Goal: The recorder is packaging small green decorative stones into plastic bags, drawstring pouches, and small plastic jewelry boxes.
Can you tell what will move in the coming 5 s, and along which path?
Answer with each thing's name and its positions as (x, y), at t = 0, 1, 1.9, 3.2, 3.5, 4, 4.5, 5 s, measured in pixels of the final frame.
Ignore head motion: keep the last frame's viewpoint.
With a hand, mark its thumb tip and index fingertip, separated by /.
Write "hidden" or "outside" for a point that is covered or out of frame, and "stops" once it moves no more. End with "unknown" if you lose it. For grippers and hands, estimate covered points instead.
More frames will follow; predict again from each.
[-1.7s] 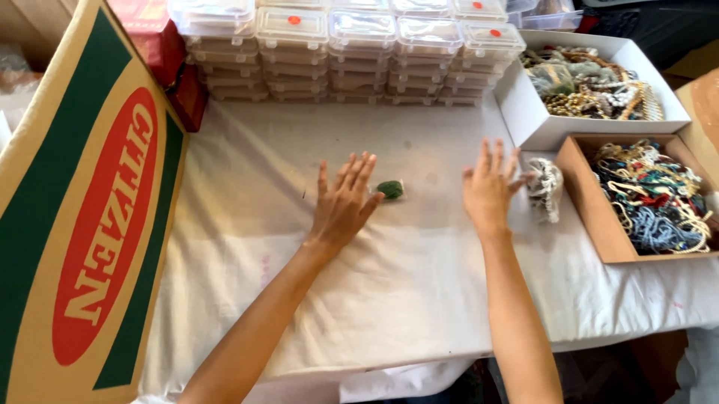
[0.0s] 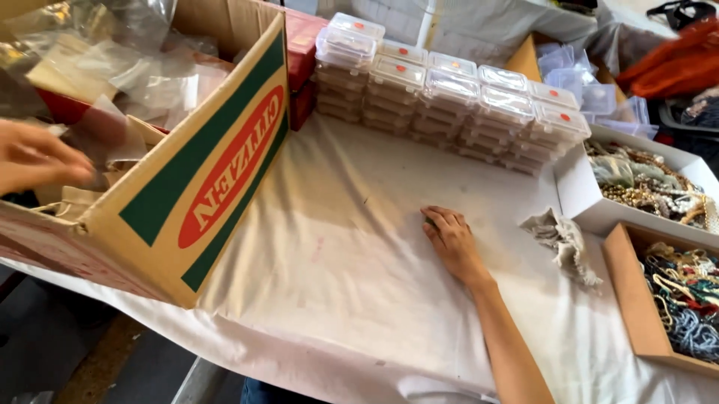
green stone in small plastic bag: (431, 223) (431, 223) (436, 230) (462, 224) (481, 213) (465, 224) (456, 244) (457, 239)
beige drawstring pouch: hidden hidden (36, 63) (448, 184) (429, 208) (431, 202) stops
right hand: (427, 226)/(425, 210) (421, 233)/(422, 212) (430, 233)/(426, 217) (461, 220)/(467, 199) (483, 207)/(489, 194) (473, 215)/(476, 205) (458, 231)/(461, 227) (461, 224)/(467, 224)

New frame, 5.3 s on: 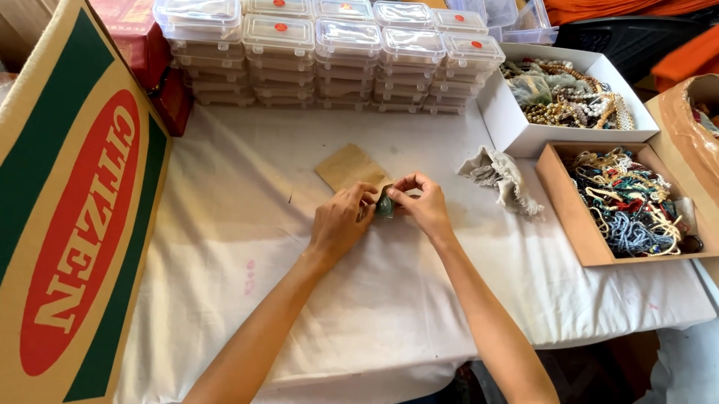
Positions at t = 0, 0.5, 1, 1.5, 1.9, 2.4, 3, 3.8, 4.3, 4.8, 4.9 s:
green stone in small plastic bag: (385, 205) (382, 208) (386, 202) (379, 203) (372, 200) hidden hidden hidden (365, 197) (364, 194) hidden
beige drawstring pouch: (353, 173) (355, 176) (355, 175) (354, 174) (351, 173) (365, 174) (365, 174) (370, 180) (368, 190) (366, 194) (371, 199)
left hand: (373, 206)/(371, 191) (372, 203)/(372, 195) (382, 212)/(376, 184) (369, 205)/(366, 178) (374, 208)/(367, 186) (362, 204)/(367, 194) (355, 204)/(364, 185) (343, 205)/(345, 182) (354, 190)/(351, 182) (347, 185)/(348, 180) (353, 187)/(353, 181)
right hand: (391, 191)/(397, 187) (391, 198)/(393, 183) (389, 194)/(388, 184) (390, 206)/(379, 187) (382, 202)/(381, 179) (377, 208)/(380, 192) (382, 205)/(382, 194) (380, 208)/(380, 199) (378, 200)/(385, 184) (378, 209)/(384, 183) (383, 205)/(388, 186)

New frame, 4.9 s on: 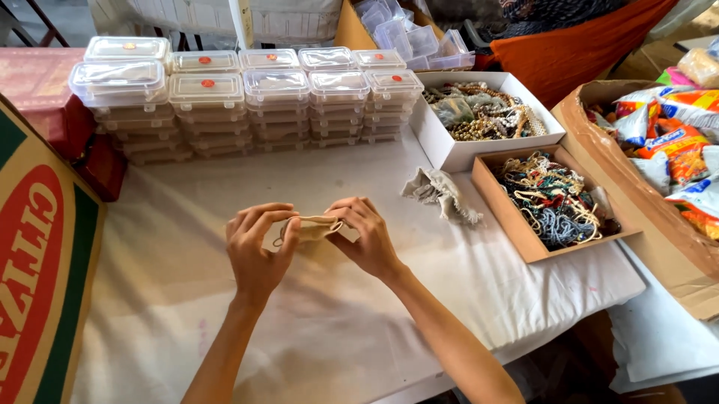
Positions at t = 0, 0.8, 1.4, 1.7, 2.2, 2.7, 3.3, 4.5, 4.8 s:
beige drawstring pouch: (311, 230) (308, 215) (304, 212) (306, 222) (299, 219) (294, 205) (310, 212) stops
left hand: (290, 221)/(289, 215) (307, 223)/(309, 221) (306, 226)/(303, 222) (306, 225)/(305, 222) (297, 216)/(298, 219) (287, 215)/(284, 217) (302, 225)/(300, 221) (297, 220)/(296, 217) (298, 218)/(293, 211)
right hand: (326, 233)/(328, 215) (320, 226)/(319, 208) (354, 187)/(365, 158) (352, 136)/(371, 101) (321, 207)/(348, 169) (313, 218)/(312, 216) (314, 220)/(312, 213) (319, 223)/(317, 207) (320, 221)/(317, 207)

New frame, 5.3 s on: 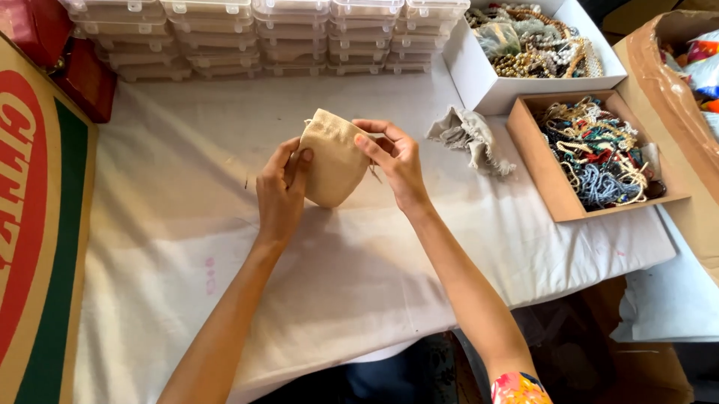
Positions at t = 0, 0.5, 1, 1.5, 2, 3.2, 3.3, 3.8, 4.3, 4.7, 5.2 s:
beige drawstring pouch: (334, 158) (324, 165) (330, 156) (324, 163) (330, 158) (323, 163) (324, 161) (323, 173) (328, 171) (325, 175) (339, 164)
left hand: (309, 149)/(309, 141) (303, 154)/(303, 126) (318, 156)/(289, 137) (310, 149)/(276, 129) (295, 142)/(288, 131) (294, 143)/(300, 145) (298, 142)/(303, 146) (304, 148)/(308, 149) (307, 151)/(313, 148) (308, 153)/(313, 150) (326, 164)/(314, 146)
right hand: (362, 137)/(360, 123) (336, 196)/(325, 170) (350, 157)/(347, 138) (339, 175)/(339, 164) (335, 167)/(339, 153) (327, 173)/(337, 155) (329, 174)/(339, 154) (333, 184)/(335, 175) (332, 178)/(335, 170) (331, 189)/(331, 173) (348, 155)/(351, 142)

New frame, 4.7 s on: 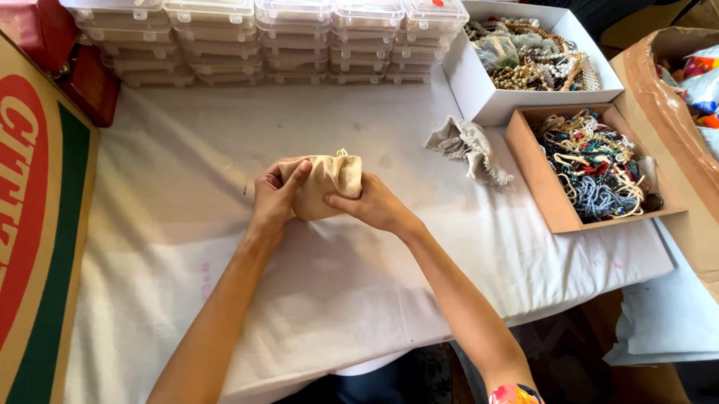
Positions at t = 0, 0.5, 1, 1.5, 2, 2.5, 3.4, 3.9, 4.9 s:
beige drawstring pouch: (322, 185) (336, 174) (329, 165) (330, 189) (349, 173) (325, 157) (331, 176) (337, 183) (340, 178)
left hand: (306, 164)/(311, 160) (323, 174)/(312, 157) (314, 173)/(317, 166) (322, 181)/(323, 171) (348, 195)/(346, 168) (319, 162)/(320, 154) (323, 167)/(326, 157) (319, 176)/(336, 167) (339, 195)/(331, 160)
right hand: (328, 199)/(329, 183) (345, 166)/(348, 153) (342, 169)/(363, 131) (343, 178)/(336, 167) (367, 157)/(358, 161) (357, 153)/(345, 142) (349, 167)/(345, 150) (354, 169)/(351, 169) (352, 161)/(346, 158)

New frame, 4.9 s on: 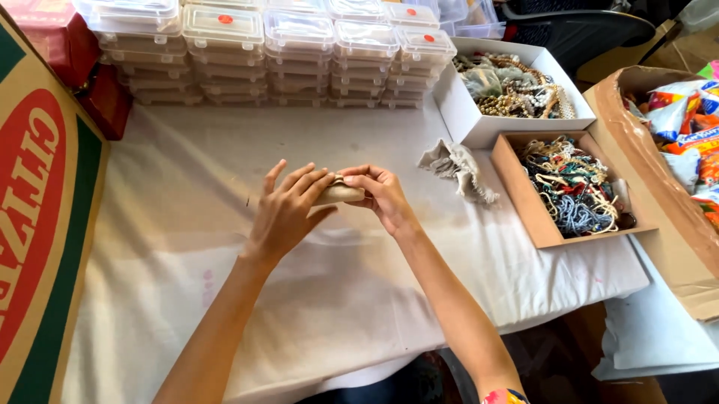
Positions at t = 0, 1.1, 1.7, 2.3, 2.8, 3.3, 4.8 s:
left hand: (337, 208)/(330, 175) (323, 191)/(311, 171) (329, 201)/(328, 178) (331, 192)/(322, 178) (327, 189)/(327, 183) (326, 191)/(325, 184) (319, 200)/(303, 183)
right hand: (350, 176)/(344, 173) (347, 187)/(348, 165) (356, 168)/(351, 166) (356, 179)/(359, 156) (352, 187)/(354, 162) (342, 187)/(344, 159) (350, 191)/(365, 160)

